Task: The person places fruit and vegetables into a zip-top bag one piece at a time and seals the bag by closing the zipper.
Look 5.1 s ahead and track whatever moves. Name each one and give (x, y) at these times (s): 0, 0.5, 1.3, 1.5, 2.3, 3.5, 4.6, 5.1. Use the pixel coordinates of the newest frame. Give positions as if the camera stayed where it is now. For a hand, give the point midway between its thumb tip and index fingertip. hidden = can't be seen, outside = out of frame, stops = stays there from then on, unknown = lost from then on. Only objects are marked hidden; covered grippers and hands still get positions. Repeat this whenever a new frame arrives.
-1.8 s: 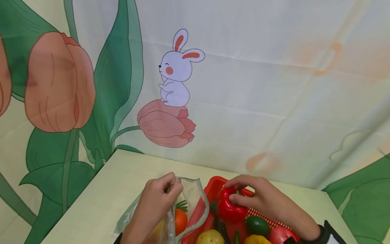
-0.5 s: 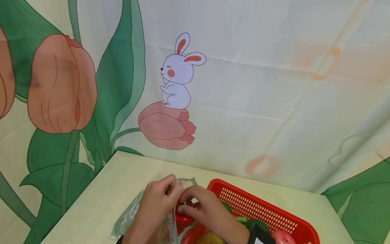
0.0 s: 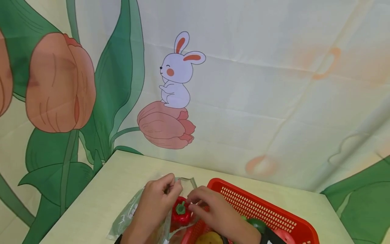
clear zip-top bag: (157, 216) (158, 214) (159, 215) (159, 214) (159, 212) (154, 213) (145, 211) (147, 211)
dark green lime: (256, 227) (254, 226) (252, 225) (251, 225) (248, 218) (183, 191) (174, 186) (175, 185)
right hand: (188, 203) (220, 211) (239, 233) (238, 231) (237, 220) (182, 189) (180, 186) (183, 185)

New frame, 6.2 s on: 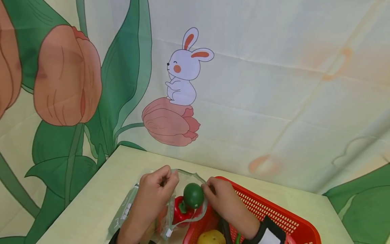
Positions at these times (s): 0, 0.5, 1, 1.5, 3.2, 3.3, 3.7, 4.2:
clear zip-top bag: (163, 209) (173, 205) (181, 198) (166, 192) (188, 199) (188, 199) (185, 197) (183, 195)
red bell pepper: (182, 210) (180, 206) (177, 220) (163, 208) (168, 219) stops
dark green lime: (193, 196) (189, 191) (186, 201) (176, 185) hidden hidden hidden hidden
left hand: (173, 177) (167, 174) (154, 174) (133, 171) (169, 176) (169, 176) (166, 175) (164, 173)
right hand: (201, 187) (208, 181) (211, 161) (194, 147) (232, 243) (232, 243) (240, 243) unknown

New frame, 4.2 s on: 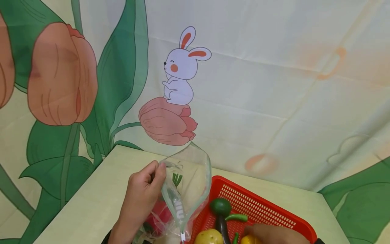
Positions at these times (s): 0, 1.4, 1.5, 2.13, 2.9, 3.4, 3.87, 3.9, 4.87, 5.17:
clear zip-top bag: (180, 195) (176, 201) (175, 206) (176, 204) (179, 206) (182, 203) stops
yellow toy pumpkin: hidden (213, 203) (201, 199) (192, 182) (188, 199) stops
pink round fruit: (282, 239) (282, 239) (282, 239) (282, 239) (282, 239) (282, 239) (282, 239) (282, 239) (260, 239) (255, 234)
left hand: (161, 173) (168, 175) (169, 175) (166, 174) stops

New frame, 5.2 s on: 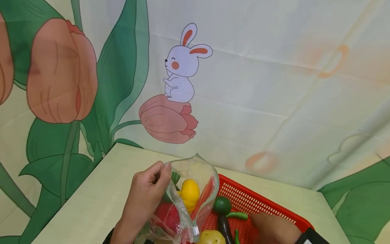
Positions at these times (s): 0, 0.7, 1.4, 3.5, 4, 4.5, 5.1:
clear zip-top bag: (184, 201) (183, 201) (180, 210) (183, 203) stops
pink round fruit: (256, 232) (224, 190) (189, 186) (164, 204) stops
green chili pepper: (237, 237) (237, 237) (237, 237) (237, 237) (237, 237) (231, 208) (226, 182)
right hand: (248, 234) (213, 187) (180, 182) unknown

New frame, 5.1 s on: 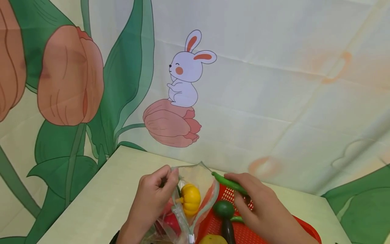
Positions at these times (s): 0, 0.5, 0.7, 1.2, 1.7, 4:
clear zip-top bag: (186, 205) (184, 208) (182, 209) (180, 213) (183, 211) (186, 209)
green chili pepper: (230, 184) (193, 186) (186, 189) (175, 197) (172, 196) (172, 196)
right hand: (226, 185) (187, 188) (177, 189) (170, 191) (203, 203) unknown

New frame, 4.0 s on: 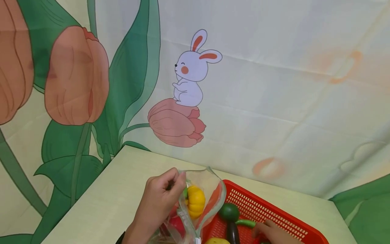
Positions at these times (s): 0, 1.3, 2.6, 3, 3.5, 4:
clear zip-top bag: (192, 207) (183, 208) (184, 203) (166, 191) (154, 187) (183, 199)
yellow toy pumpkin: (195, 201) (195, 201) (195, 201) (173, 185) (163, 180) (182, 191)
pink round fruit: (170, 203) (170, 203) (170, 203) (148, 206) (135, 202) hidden
green chili pepper: (185, 193) (185, 193) (185, 193) (160, 184) (149, 177) (172, 184)
red tomato: hidden (188, 197) (182, 213) (169, 215) (154, 204) (170, 213)
left hand: (179, 181) (178, 180) (166, 174) (135, 169) (122, 164) (162, 171)

